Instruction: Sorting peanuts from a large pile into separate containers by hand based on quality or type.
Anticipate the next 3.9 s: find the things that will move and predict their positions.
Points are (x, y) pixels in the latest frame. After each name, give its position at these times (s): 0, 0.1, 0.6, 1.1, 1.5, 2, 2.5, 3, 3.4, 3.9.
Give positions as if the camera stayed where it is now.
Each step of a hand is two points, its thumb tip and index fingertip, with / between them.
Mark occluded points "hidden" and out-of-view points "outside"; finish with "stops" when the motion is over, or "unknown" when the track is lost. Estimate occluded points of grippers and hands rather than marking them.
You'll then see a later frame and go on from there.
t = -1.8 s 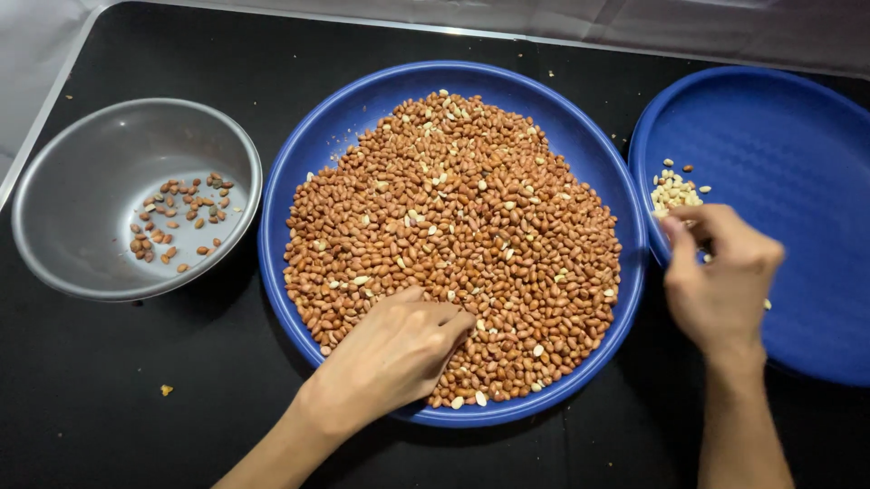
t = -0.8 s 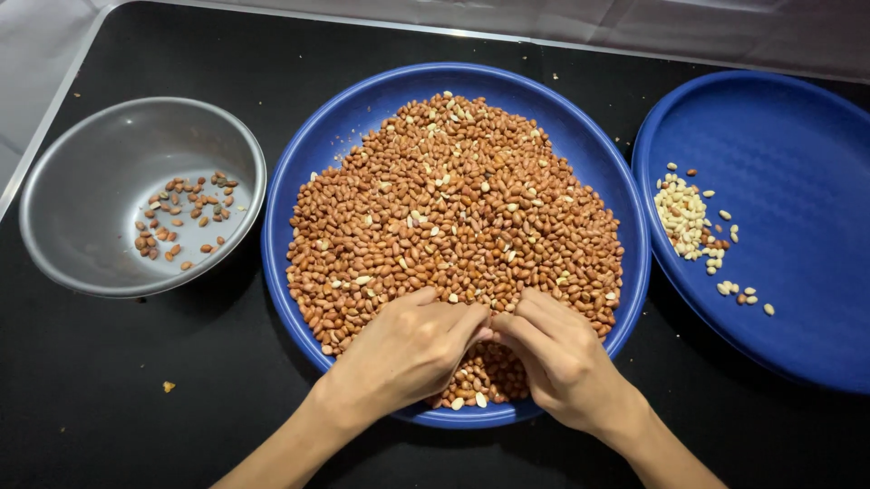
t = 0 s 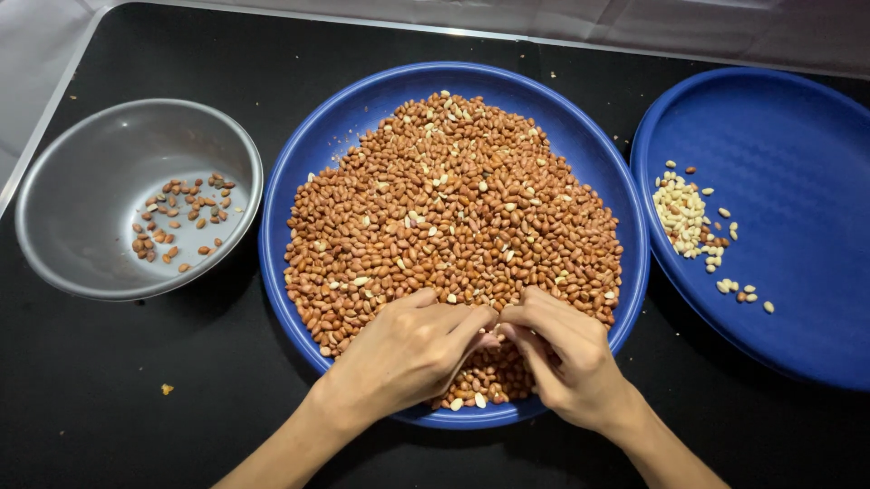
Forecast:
pale skinless peanut: (362, 281) (362, 281) (362, 281) (362, 281) (364, 280) (399, 293) (439, 308) (485, 325) (517, 308) hidden
left hand: (488, 336)/(481, 338) (465, 334)/(474, 340) (474, 341)/(481, 336) (339, 271)/(340, 262) (362, 283)/(351, 286) (378, 273)/(375, 272) (435, 284)/(431, 281) (489, 336)/(454, 345) (499, 365)/(471, 340) (451, 407)/(478, 397)
right hand: (507, 329)/(498, 329) (506, 329)/(498, 328) (512, 332)/(499, 330) (531, 306)/(526, 305) (539, 296)/(532, 294) (561, 276)/(553, 280) (738, 200)/(730, 200) (504, 332)/(491, 315) (554, 320)/(523, 304) (704, 219)/(703, 211)

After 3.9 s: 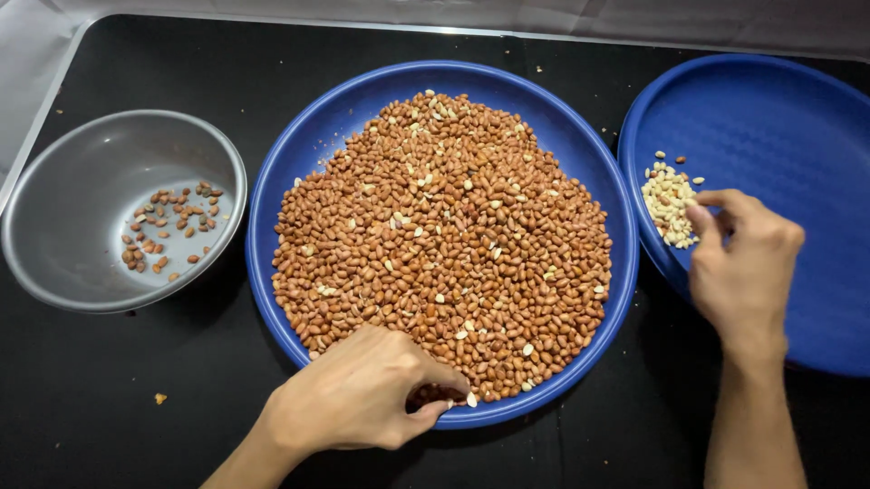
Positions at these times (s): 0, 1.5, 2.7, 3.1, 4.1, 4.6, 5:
left hand: (439, 408)/(466, 396) (437, 327)/(450, 289) (386, 328)/(447, 294) (460, 335)/(456, 285) (461, 355)/(456, 289) (461, 345)/(464, 290) (464, 345)/(469, 304)
right hand: (691, 209)/(690, 201) (513, 292)/(500, 292) (668, 203)/(662, 198) (547, 298)/(526, 284) (481, 372)/(471, 341) (483, 345)/(478, 332) (508, 341)/(491, 338)

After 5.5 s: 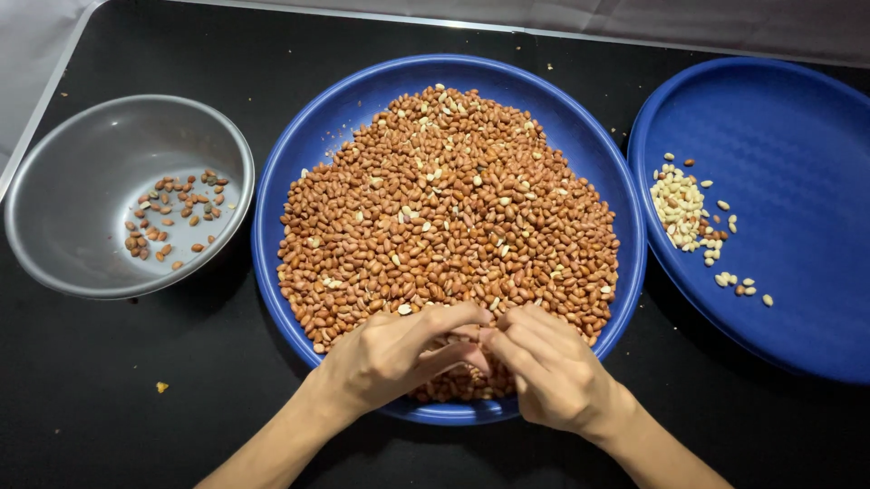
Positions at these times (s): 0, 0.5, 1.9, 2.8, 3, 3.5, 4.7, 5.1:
left hand: (470, 352)/(474, 311) (425, 322)/(473, 297) (455, 323)/(469, 294) (427, 314)/(464, 290) (438, 332)/(479, 294) (440, 339)/(479, 301) (410, 283)/(428, 274) (397, 296)/(440, 272)
right hand: (509, 368)/(486, 336) (718, 204)/(725, 193) (530, 298)/(522, 289) (646, 258)/(618, 231) (529, 285)/(497, 273) (534, 305)/(495, 276) (718, 203)/(722, 186) (535, 296)/(498, 276)

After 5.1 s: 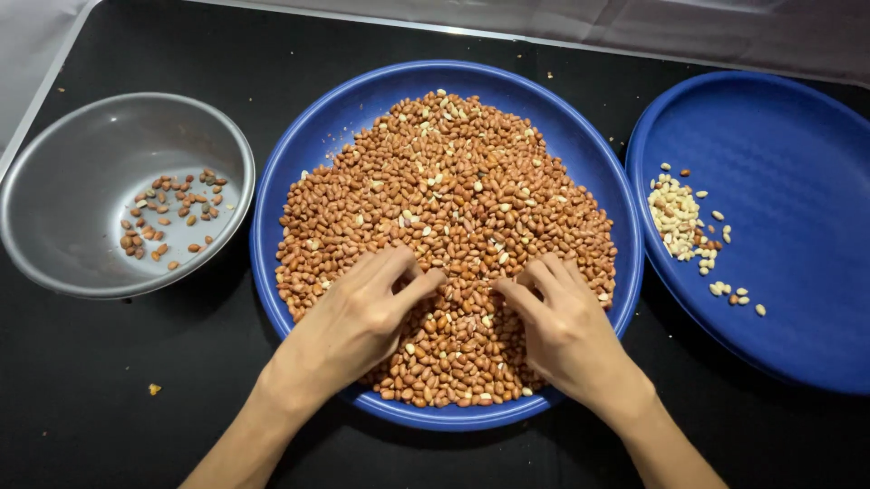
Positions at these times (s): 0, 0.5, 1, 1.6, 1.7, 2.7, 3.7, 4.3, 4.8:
cream peanut kernel: hidden hidden hidden hidden hidden (151, 184) (463, 321) (612, 255) (708, 213)
left hand: (396, 301)/(440, 278) (412, 321)/(451, 299) (413, 328)/(461, 296) (464, 327)/(479, 306) (468, 330)/(486, 309) (170, 183)/(161, 182) (455, 330)/(472, 307) (430, 311)/(451, 294) (426, 343)/(454, 328)
right hand: (534, 303)/(498, 283) (517, 314)/(478, 283) (506, 321)/(479, 298) (508, 305)/(495, 310) (503, 312)/(493, 311) (488, 319)/(490, 324) (491, 320)/(483, 310) (500, 308)/(495, 302) (709, 221)/(706, 214)

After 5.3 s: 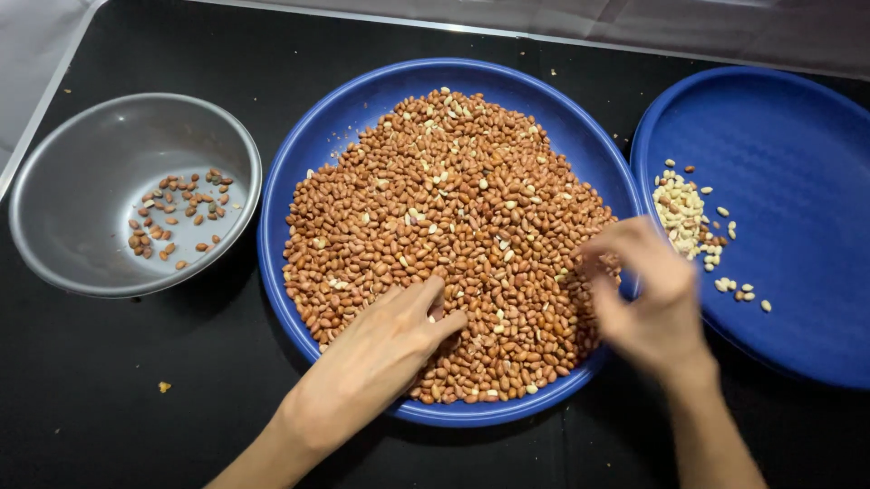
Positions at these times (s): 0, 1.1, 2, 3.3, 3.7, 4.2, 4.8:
left hand: (434, 341)/(455, 335) (421, 321)/(458, 294) (451, 326)/(475, 296) (452, 356)/(447, 347) (452, 344)/(446, 337) (478, 350)/(479, 340) (480, 348)/(481, 347)
right hand: (600, 265)/(583, 255) (511, 324)/(502, 319) (746, 219)/(746, 200) (484, 342)/(463, 328) (488, 341)/(470, 337) (486, 345)/(492, 352) (493, 335)/(494, 345)

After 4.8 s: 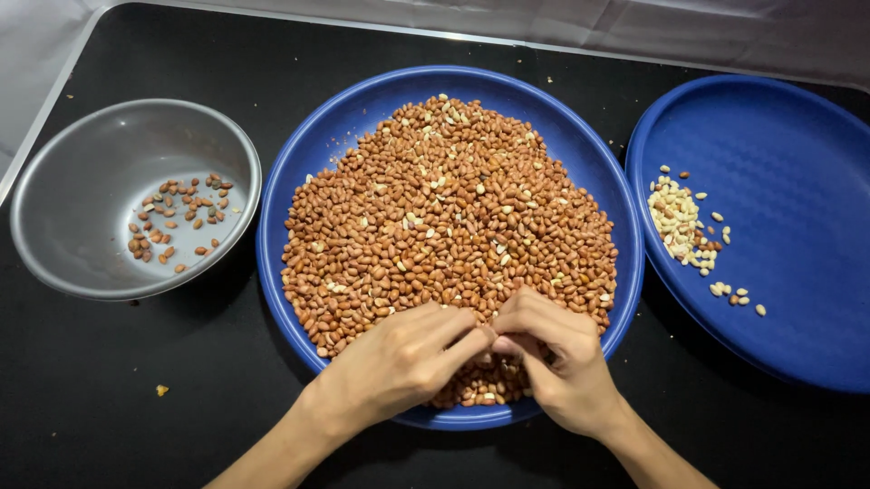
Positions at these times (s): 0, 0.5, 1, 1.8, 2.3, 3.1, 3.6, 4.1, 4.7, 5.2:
left hand: (477, 350)/(479, 348) (446, 314)/(445, 308) (444, 318)/(470, 303) (433, 325)/(472, 302) (439, 309)/(456, 290) (403, 324)/(459, 299) (414, 327)/(459, 301) (435, 323)/(468, 306) (482, 345)/(489, 333) (458, 323)/(466, 309)
right hand: (491, 336)/(491, 346) (728, 212)/(720, 214) (574, 277)/(563, 283) (516, 309)/(508, 314) (720, 214)/(715, 211) (523, 337)/(483, 310) (535, 343)/(506, 327) (546, 327)/(516, 319) (505, 328)/(492, 330) (574, 292)/(550, 273)

